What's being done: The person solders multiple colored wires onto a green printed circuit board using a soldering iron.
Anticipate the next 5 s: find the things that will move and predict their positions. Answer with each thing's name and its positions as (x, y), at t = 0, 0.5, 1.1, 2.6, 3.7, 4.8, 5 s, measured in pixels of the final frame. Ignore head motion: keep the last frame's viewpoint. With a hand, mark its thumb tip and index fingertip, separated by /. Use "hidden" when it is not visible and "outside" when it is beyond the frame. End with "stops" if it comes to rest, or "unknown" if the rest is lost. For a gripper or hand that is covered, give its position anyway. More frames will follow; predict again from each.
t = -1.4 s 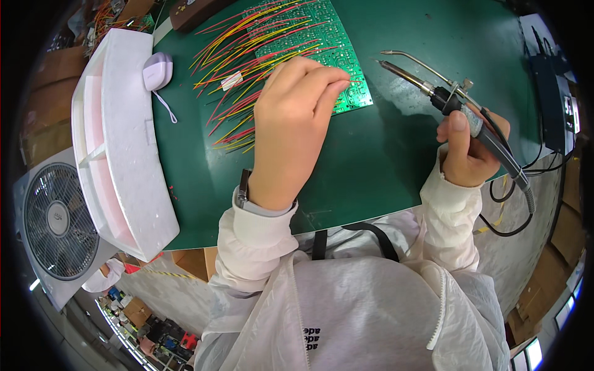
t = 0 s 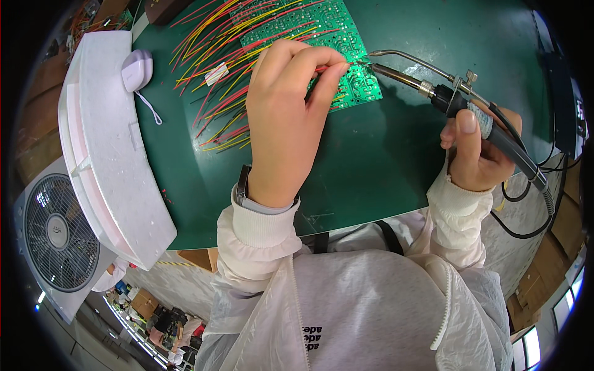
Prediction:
soldering iron: (457, 105) (457, 105) (456, 103) (453, 110) (474, 71) (479, 63) (479, 64)
green circuit board with wires: (314, 51) (314, 51) (314, 51) (314, 51) (307, 40) (311, 28) (311, 28)
left hand: (333, 67)/(329, 61) (336, 69)/(332, 61) (332, 68)/(326, 60) (327, 68)/(329, 61) (345, 79)/(335, 49) (118, 172)/(117, 162) (107, 170)/(106, 160)
right hand: (457, 110)/(474, 106) (454, 115)/(473, 108) (457, 115)/(474, 104) (445, 125)/(481, 99) (466, 83)/(496, 77) (473, 70)/(490, 63) (472, 72)/(490, 65)

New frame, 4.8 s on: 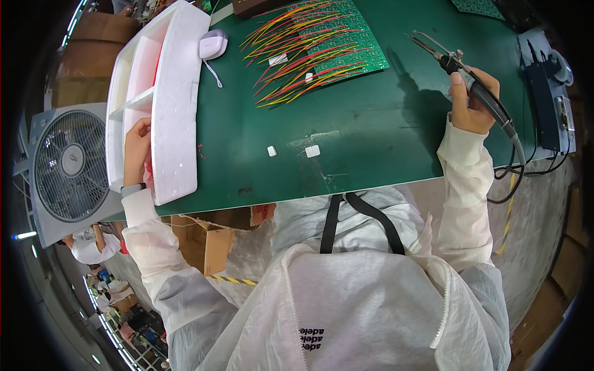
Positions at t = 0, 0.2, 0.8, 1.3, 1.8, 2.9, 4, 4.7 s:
soldering iron: (457, 70) (456, 71) (457, 73) (456, 87) (450, 97) (445, 95) (442, 96) (433, 104)
left hand: (156, 129)/(157, 121) (149, 121)/(150, 114) (178, 99)/(183, 90) (368, 72)/(369, 65) (370, 78)/(369, 72) (368, 75)/(366, 69) (367, 73)/(366, 69) (374, 76)/(372, 70)
right hand: (452, 75)/(465, 70) (451, 77)/(465, 71) (453, 81)/(468, 75) (454, 92)/(469, 87) (451, 99)/(464, 96) (442, 97)/(450, 93) (439, 102)/(454, 94) (428, 115)/(450, 97)

